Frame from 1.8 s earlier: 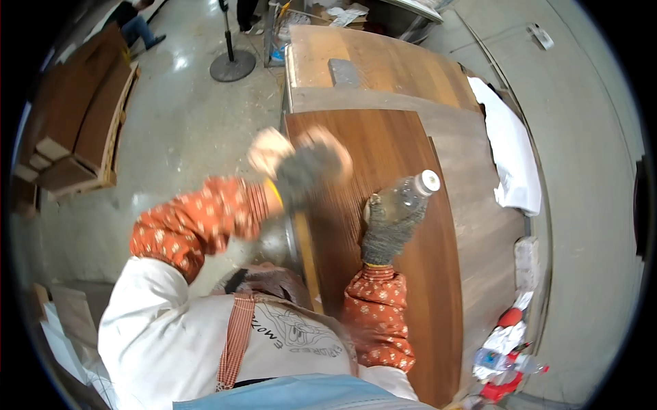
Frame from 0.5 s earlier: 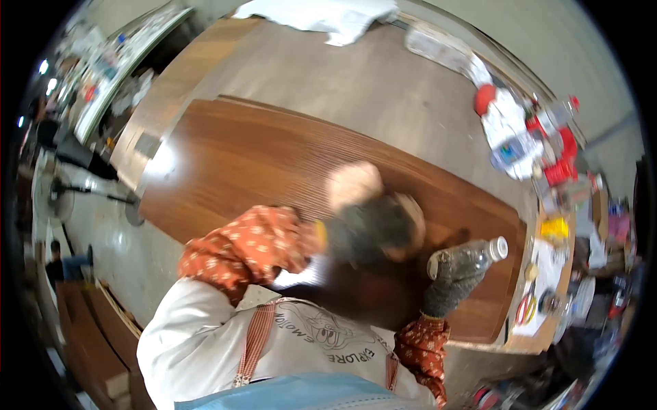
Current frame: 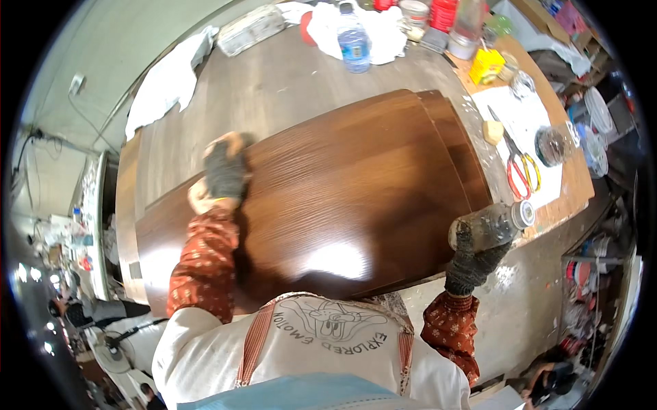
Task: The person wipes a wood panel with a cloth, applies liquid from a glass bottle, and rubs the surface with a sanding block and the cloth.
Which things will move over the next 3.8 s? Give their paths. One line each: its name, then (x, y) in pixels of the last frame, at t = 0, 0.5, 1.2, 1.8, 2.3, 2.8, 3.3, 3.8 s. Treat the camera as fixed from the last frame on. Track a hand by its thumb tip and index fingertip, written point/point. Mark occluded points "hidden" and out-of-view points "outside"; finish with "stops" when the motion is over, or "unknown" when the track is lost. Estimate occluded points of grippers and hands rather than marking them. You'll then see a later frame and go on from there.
peach cloth: (216, 174) (411, 193) (426, 198) (374, 172) (385, 99) (382, 108) (416, 138) (452, 200)
clear bottle with white cap: (491, 225) (508, 233) (504, 210) (413, 174) (478, 176) (484, 179) (517, 204) (519, 297)
left hand: (239, 152)/(237, 146) (422, 201)/(430, 194) (439, 229)/(456, 215) (364, 163)/(378, 144) (413, 101)/(409, 89) (404, 120)/(415, 103) (432, 162)/(450, 149) (453, 228)/(479, 219)
right hand: (460, 225)/(504, 219) (479, 230)/(518, 227) (489, 223)/(524, 203) (429, 193)/(432, 158) (449, 189)/(492, 172) (451, 189)/(495, 173) (493, 207)/(525, 203) (499, 283)/(529, 297)

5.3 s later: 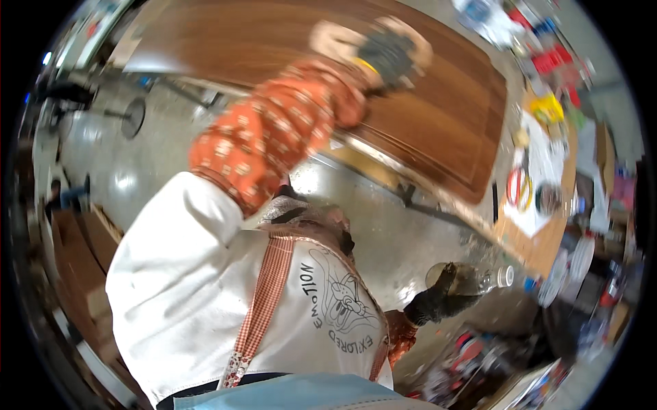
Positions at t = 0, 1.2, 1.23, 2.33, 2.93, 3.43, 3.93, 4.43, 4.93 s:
peach cloth: (370, 45) (157, 70) (150, 73) (191, 79) (178, 66) (160, 72) (175, 64) (165, 68) (171, 66)
clear bottle with white cap: (469, 279) (288, 77) (283, 77) (245, 35) (277, 35) (251, 38) (248, 42) (204, 58) (239, 36)
left hand: (411, 91)/(414, 84) (180, 80)/(177, 60) (168, 77)/(166, 60) (209, 91)/(211, 66) (185, 95)/(185, 65) (168, 82)/(161, 62) (190, 61)/(182, 56) (174, 65)/(172, 51) (173, 77)/(181, 53)
right hand: (450, 266)/(484, 279) (265, 102)/(311, 55) (262, 104)/(306, 56) (230, 70)/(256, 23) (254, 61)/(296, 19) (237, 64)/(266, 18) (242, 66)/(257, 23) (219, 54)/(214, 43) (238, 57)/(246, 24)

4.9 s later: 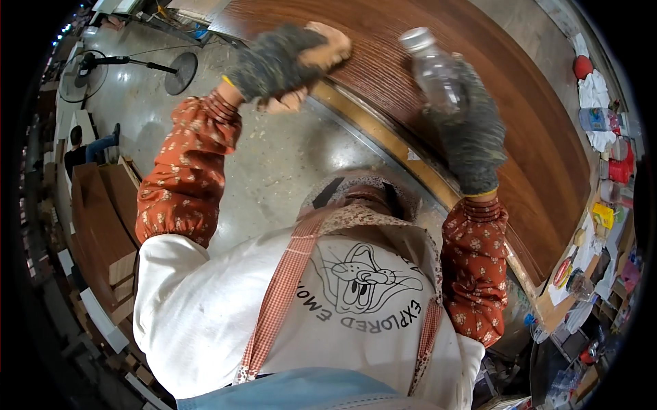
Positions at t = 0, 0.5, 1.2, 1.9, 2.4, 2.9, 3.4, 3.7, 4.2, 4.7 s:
peach cloth: (313, 59) (310, 73) (224, 34) (392, 114) (467, 171) (480, 102) (481, 83) (483, 102) (517, 123) (507, 115)
clear bottle with white cap: (435, 76) (518, 130) (519, 134) (552, 219) (544, 272) (544, 232) (546, 161) (543, 167) (569, 189) (578, 207)
left hand: (317, 79)/(331, 47) (335, 120)/(347, 73) (235, 54)/(227, 21) (408, 148)/(423, 117) (486, 206)/(497, 192) (484, 111)/(500, 109) (492, 78)/(505, 66) (489, 105)/(506, 97) (515, 140)/(533, 136) (516, 124)/(501, 125)
right hand: (428, 103)/(448, 66) (500, 130)/(534, 131) (494, 139)/(534, 142) (523, 210)/(564, 223) (521, 259)/(541, 272) (506, 228)/(543, 230) (527, 180)/(536, 158) (519, 193)/(535, 168) (524, 194)/(555, 183) (535, 205)/(565, 205)

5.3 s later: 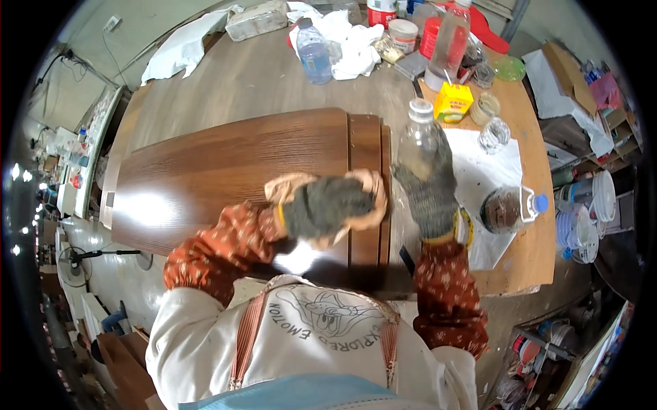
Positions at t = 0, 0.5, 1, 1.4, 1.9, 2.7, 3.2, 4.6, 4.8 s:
peach cloth: (328, 203) (204, 221) (206, 231) (202, 235) (205, 230) (209, 227) (212, 232) (232, 222) (239, 216)
clear bottle with white cap: (418, 141) (390, 61) (375, 61) stops
tan sanding block: hidden hidden hidden hidden hidden (348, 112) (347, 241) (362, 290) (374, 283)
brown wood panel: (236, 184) (236, 184) (239, 197) (239, 205) (248, 195) (244, 204) stops
left hand: (356, 223)/(376, 211) (201, 221)/(188, 201) (209, 235)/(190, 217) (202, 238)/(184, 223) (201, 232)/(187, 218) (210, 223)/(201, 204) (211, 226)/(202, 206) (236, 211)/(234, 195) (239, 203)/(238, 183)
right hand: (392, 171)/(426, 131) (375, 75)/(391, 52) (309, 122)/(314, 93) (305, 136)/(311, 117) (406, 138)/(415, 118) (346, 116)/(350, 92) (346, 251)/(341, 232) (364, 299)/(363, 285) (371, 291)/(374, 279)

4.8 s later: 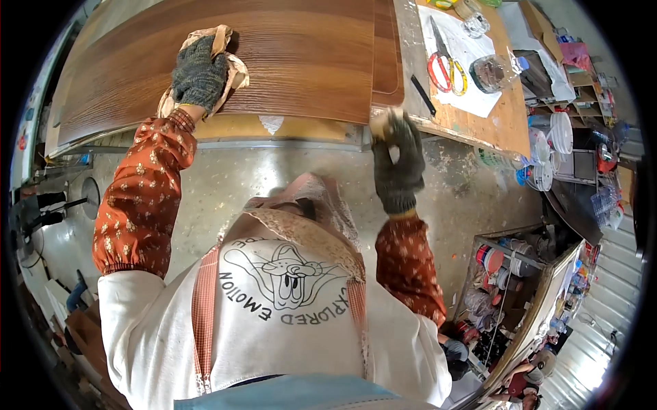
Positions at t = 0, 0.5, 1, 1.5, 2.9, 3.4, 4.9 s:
peach cloth: (210, 70) (181, 79) (182, 154) (270, 294) (237, 293) (210, 279) (177, 280)
tan sanding block: (384, 123) (349, 113) (277, 111) (379, 117) (237, 105) (98, 135) (65, 153)
left hand: (213, 54)/(220, 30) (188, 61)/(189, 36) (185, 160)/(171, 143) (258, 280)/(262, 283) (214, 292)/(223, 294) (198, 281)/(198, 283) (170, 277)/(166, 275)
right hand: (378, 138)/(385, 116) (348, 128)/(348, 115) (294, 127)/(271, 119) (383, 135)/(371, 120) (255, 115)/(231, 113) (110, 131)/(95, 141) (68, 151)/(63, 156)

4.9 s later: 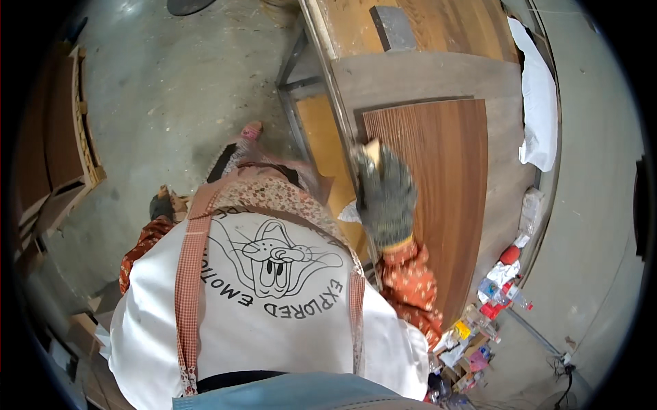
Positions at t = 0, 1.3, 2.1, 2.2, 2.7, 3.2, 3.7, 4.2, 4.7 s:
peach cloth: (174, 203) (169, 104) (401, 86) (420, 84) (343, 97) (428, 276) (438, 313) (428, 305) (393, 280)
tan sanding block: (370, 153) (474, 99) (281, 280) (283, 300) (319, 335) (327, 353) (380, 362) (454, 338) hidden
left hand: (172, 192)/(169, 182) (163, 88)/(160, 82) (417, 96)/(430, 109) (436, 87)/(454, 96) (364, 100)/(390, 101) (423, 283)/(432, 297) (424, 332)/(435, 333) (434, 304)/(443, 297) (402, 283)/(408, 271)
right hand: (373, 178)/(365, 151) (474, 94)/(475, 95) (277, 275)/(297, 286) (274, 293)/(292, 307) (313, 332)/(326, 335) (322, 348)/(330, 356) (376, 359)/(381, 365) (450, 340)/(461, 337) (507, 231)/(508, 226)

